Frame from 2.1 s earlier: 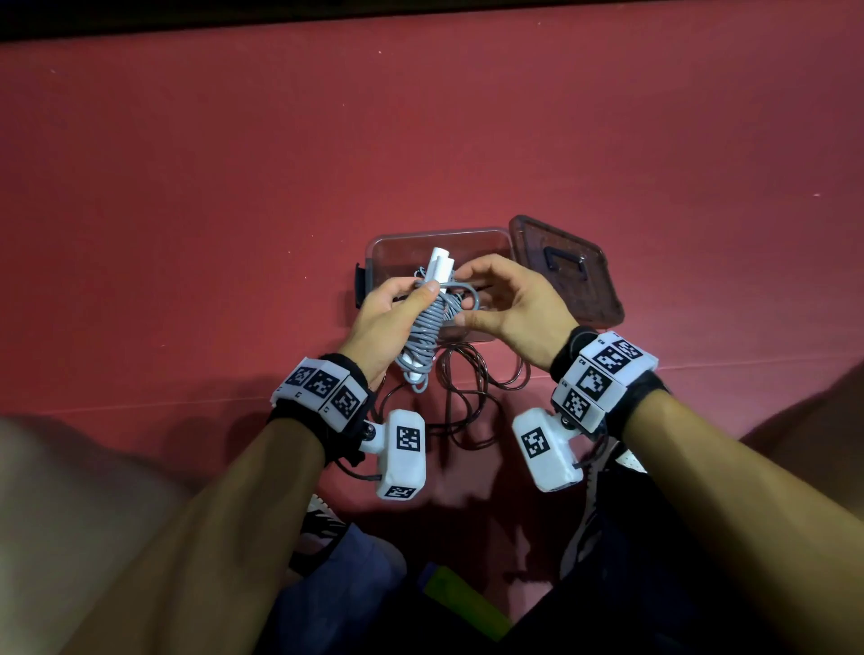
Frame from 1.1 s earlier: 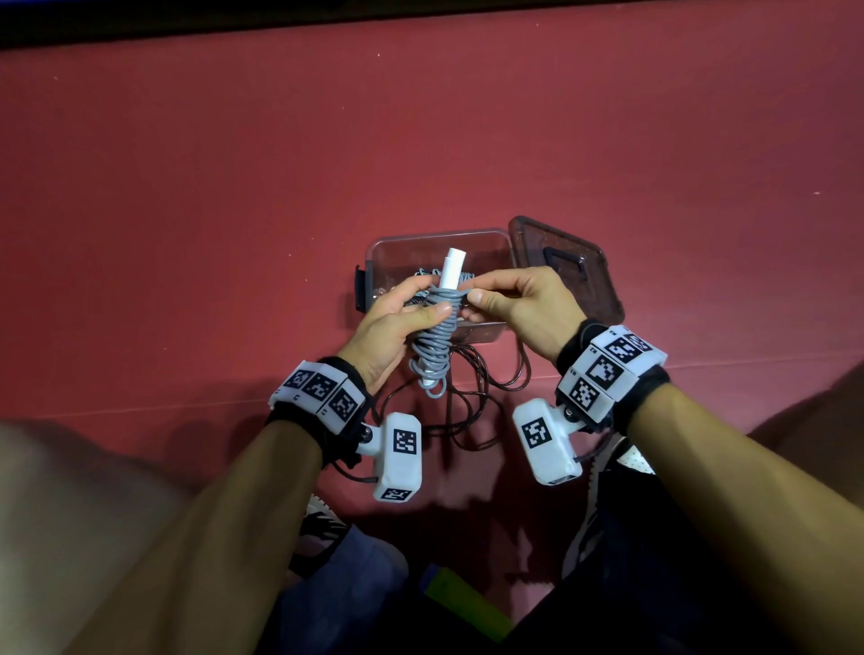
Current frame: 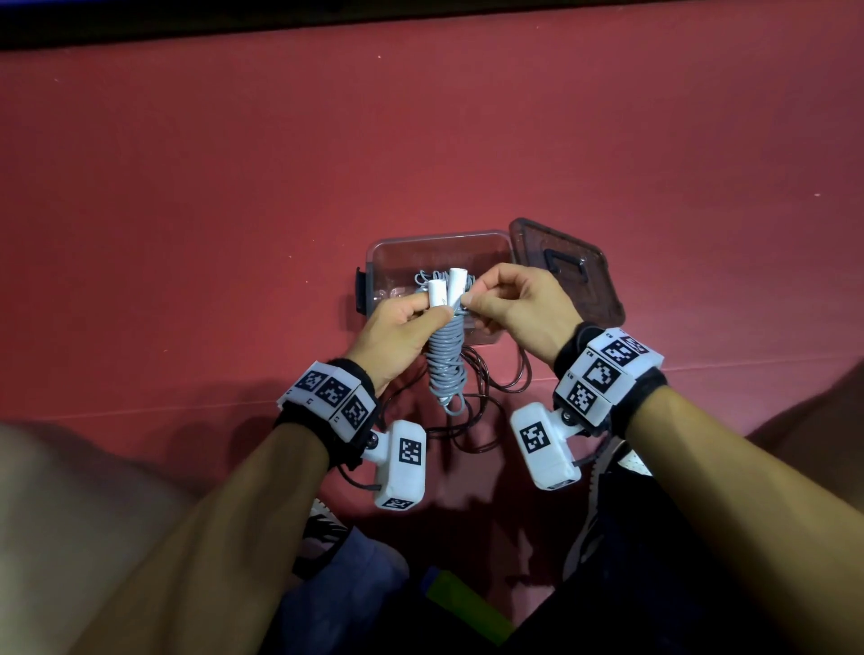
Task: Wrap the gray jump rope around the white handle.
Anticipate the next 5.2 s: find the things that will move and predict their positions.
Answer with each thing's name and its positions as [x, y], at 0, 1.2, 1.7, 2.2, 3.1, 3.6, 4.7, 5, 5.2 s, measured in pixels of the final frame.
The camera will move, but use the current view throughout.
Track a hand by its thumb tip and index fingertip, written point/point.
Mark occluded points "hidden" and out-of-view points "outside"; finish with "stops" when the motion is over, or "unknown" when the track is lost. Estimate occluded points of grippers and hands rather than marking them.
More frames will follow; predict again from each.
gray jump rope with white handles: [445, 342] [447, 352] [450, 360] [452, 361] [448, 358] [446, 358] [440, 347] [441, 343] [440, 335]
left hand: [449, 310]/[461, 310] [455, 315]/[472, 311] [459, 315]/[477, 307] [459, 311]/[480, 306] [462, 311]/[458, 316] [454, 315]/[447, 325] [455, 302]/[451, 304] [454, 297]/[451, 289] [445, 294]/[447, 288]
right hand: [466, 302]/[474, 306] [468, 301]/[459, 270] [472, 294]/[461, 289] [474, 285]/[465, 292] [467, 287]/[459, 294] [470, 289]/[465, 306] [470, 294]/[458, 295] [468, 303]/[458, 304] [460, 301]/[457, 291]

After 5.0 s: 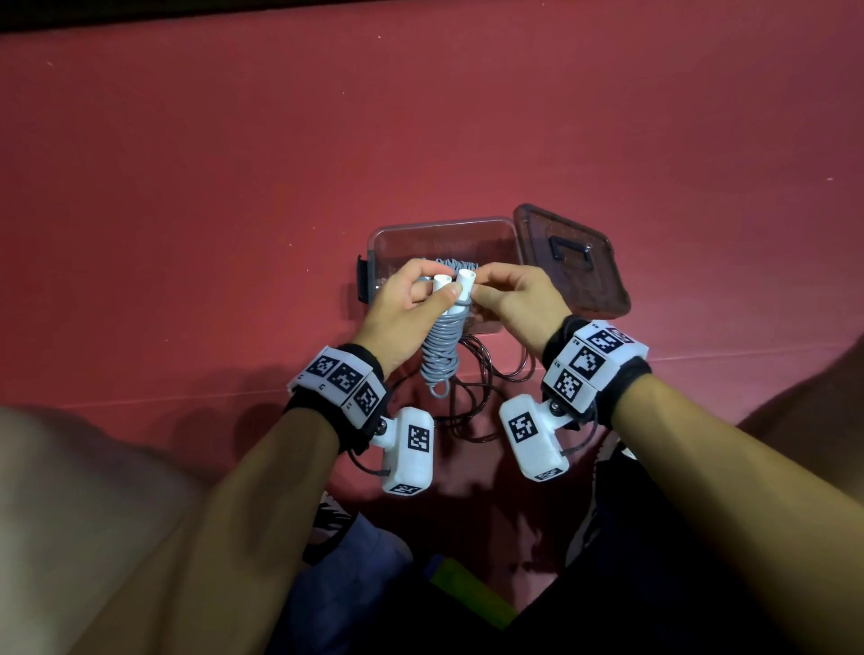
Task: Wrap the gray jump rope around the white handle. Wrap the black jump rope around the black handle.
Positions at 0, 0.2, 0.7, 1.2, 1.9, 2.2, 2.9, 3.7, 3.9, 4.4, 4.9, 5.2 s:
gray jump rope with white handles: [444, 332] [443, 324] [448, 306] [457, 307] [454, 285] [440, 284] [465, 296] stops
black jump rope with black handles: [471, 388] [471, 388] [471, 388] [471, 388] [471, 388] [471, 388] [471, 388] [471, 388] [471, 388] [497, 388] [498, 374] [483, 368]
left hand: [458, 285]/[455, 277] [449, 282]/[451, 277] [439, 268]/[447, 262] [447, 280]/[453, 274] [443, 288]/[442, 281] [434, 292]/[425, 281] [423, 296]/[425, 278] [496, 367]/[504, 360] [491, 379]/[501, 372] [486, 382]/[494, 367] [500, 383]/[494, 375] [491, 353]/[494, 353]
right hand: [472, 292]/[462, 292] [464, 289]/[461, 279] [446, 319]/[447, 304] [454, 314]/[452, 296] [445, 278]/[453, 288] [448, 278]/[452, 284] [468, 296]/[464, 290] [534, 351]/[529, 346] [521, 363]/[516, 358] [519, 374]/[510, 364] [515, 369]/[498, 354] [497, 355]/[496, 349]

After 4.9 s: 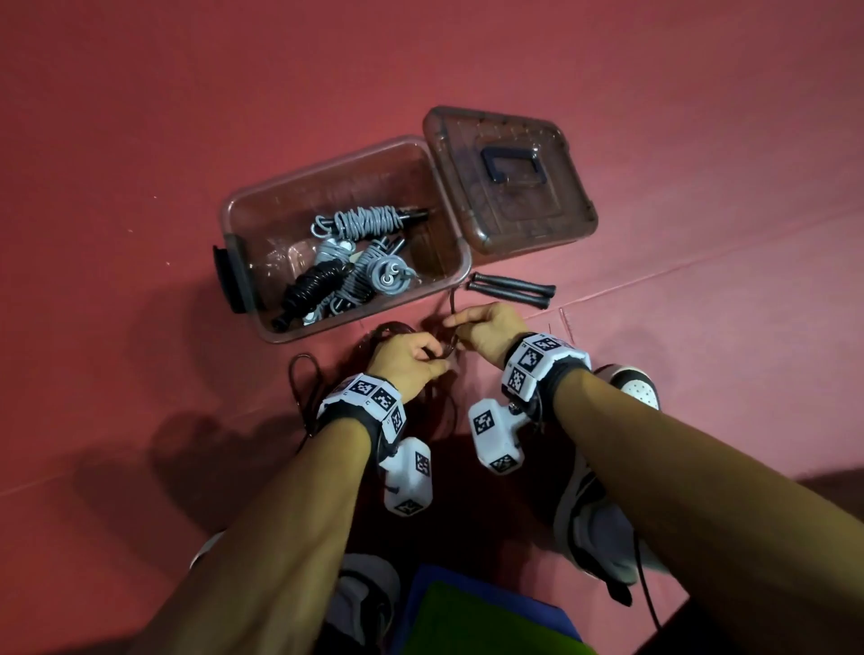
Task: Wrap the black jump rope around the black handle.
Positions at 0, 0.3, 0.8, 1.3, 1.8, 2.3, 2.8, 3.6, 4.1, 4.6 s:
black jump rope with black handles: [450, 348] [426, 361] [403, 399] [369, 397] [364, 419] [365, 416] [361, 405] [367, 408] [353, 390] [353, 374]
left hand: [453, 366]/[444, 358] [431, 349]/[435, 353] [354, 322]/[349, 313] [340, 387]/[343, 380] [329, 409]/[330, 399] [327, 397]/[328, 385] [327, 364]/[321, 357] [319, 351]/[329, 329] [350, 377]/[360, 361] [343, 365]/[352, 338]
right hand: [468, 342]/[443, 333] [439, 346]/[437, 340] [394, 328]/[416, 352] [301, 303]/[353, 340] [364, 296]/[407, 264] [353, 371]/[324, 347] [328, 395]/[351, 382] [339, 382]/[367, 380] [333, 351]/[364, 359] [356, 314]/[346, 339]

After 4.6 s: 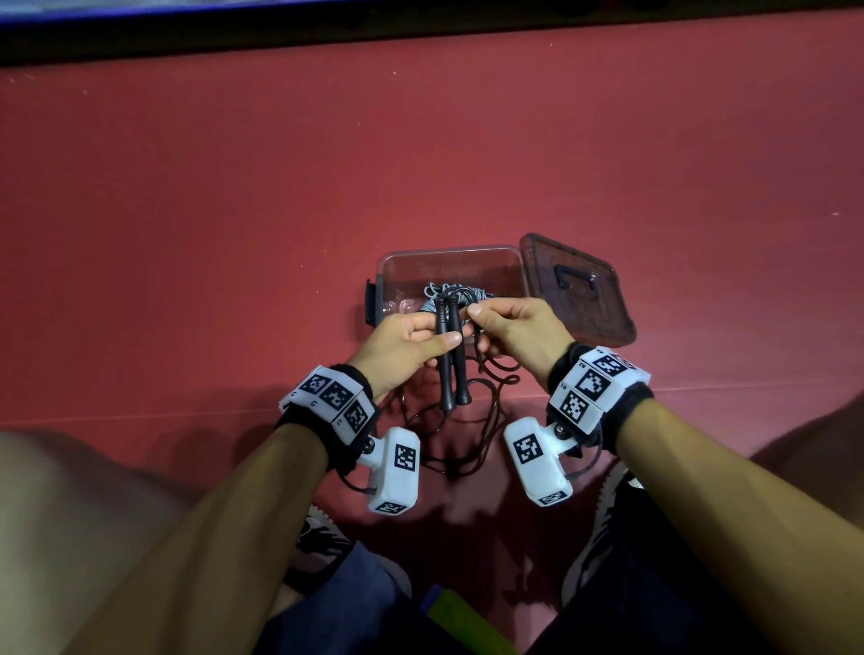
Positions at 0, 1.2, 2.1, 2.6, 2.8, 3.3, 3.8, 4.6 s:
black jump rope with black handles: [452, 358] [423, 348] [455, 366] [452, 388] [453, 392] [447, 363] [434, 344] [438, 384]
left hand: [457, 338]/[463, 328] [428, 324]/[435, 328] [444, 381]/[454, 373] [434, 397]/[428, 400] [437, 404]/[435, 405] [443, 374]/[452, 366] [443, 336]/[454, 325] [437, 388]/[426, 387]
right hand: [473, 311]/[463, 324] [459, 363]/[468, 368] [451, 338]/[462, 343] [448, 360]/[443, 360] [448, 365]/[444, 361] [466, 318]/[459, 323] [468, 331]/[465, 351] [450, 382]/[440, 384]

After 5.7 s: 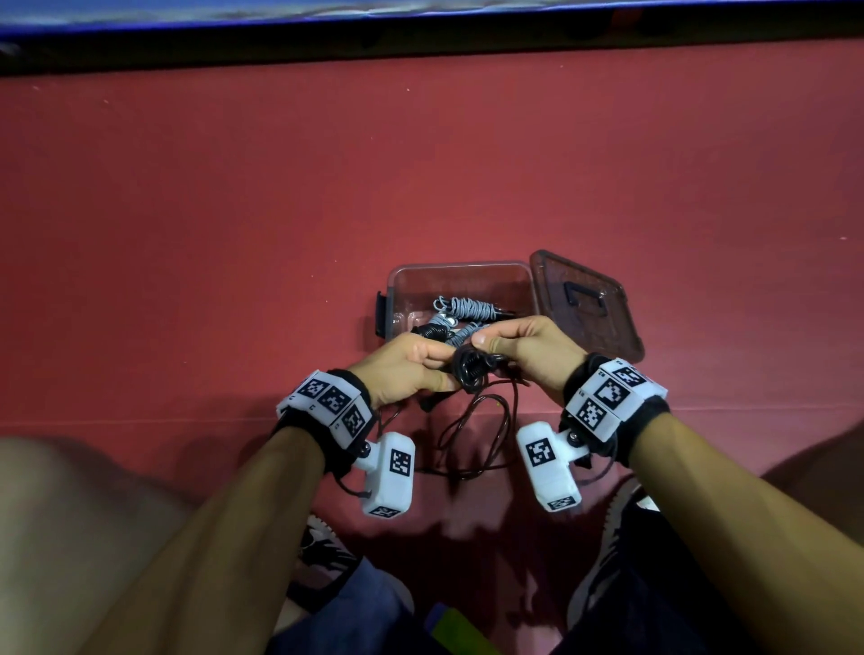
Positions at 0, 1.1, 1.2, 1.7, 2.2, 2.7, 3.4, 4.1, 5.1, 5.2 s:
black jump rope with black handles: [466, 374] [448, 357] [446, 357] [446, 355] [437, 349] [445, 358] [449, 352] [468, 408] [446, 352] [443, 353]
left hand: [452, 390]/[474, 373] [457, 368]/[453, 342] [451, 364]/[453, 358] [450, 352]/[455, 334] [440, 344]/[447, 340] [446, 367]/[443, 373] [452, 351]/[449, 366] [455, 413]/[447, 406] [452, 352]/[451, 336] [450, 352]/[444, 341]
right hand: [474, 341]/[467, 349] [471, 382]/[469, 392] [471, 382]/[466, 390] [484, 380]/[489, 398] [506, 398]/[496, 408] [489, 389]/[481, 389] [469, 382]/[483, 391] [450, 390]/[453, 382] [475, 388]/[474, 399] [472, 398]/[470, 397]

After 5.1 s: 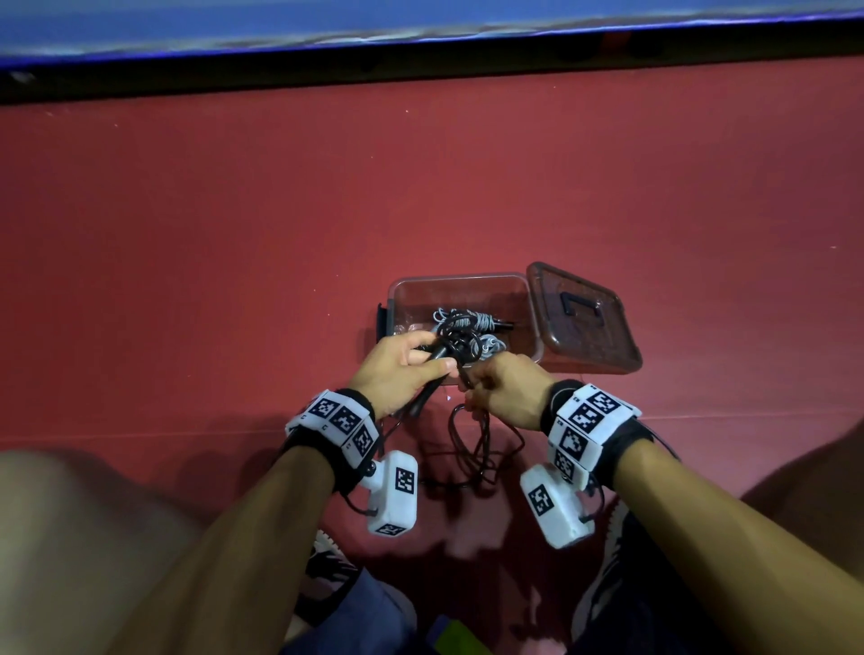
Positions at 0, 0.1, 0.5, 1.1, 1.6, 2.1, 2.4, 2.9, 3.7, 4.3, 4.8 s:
black jump rope with black handles: [445, 361] [443, 362] [452, 368] [462, 418] [462, 393] [448, 362] [453, 369] [452, 374] [459, 374] [460, 369] [465, 377]
left hand: [451, 361]/[450, 345] [449, 360]/[443, 350] [449, 380]/[434, 385] [446, 423]/[448, 411] [457, 417]/[473, 396] [453, 382]/[453, 344] [458, 395]/[463, 354] [466, 389]/[458, 367] [458, 420]/[449, 387] [445, 412]/[449, 384] [453, 421]/[445, 370]
right hand: [474, 396]/[473, 407] [471, 406]/[469, 404] [474, 399]/[469, 407] [463, 402]/[458, 392] [470, 367]/[475, 374] [502, 378]/[490, 387] [475, 375]/[462, 349] [464, 357]/[461, 356] [481, 342]/[481, 344] [483, 333]/[482, 331] [485, 339]/[490, 343]

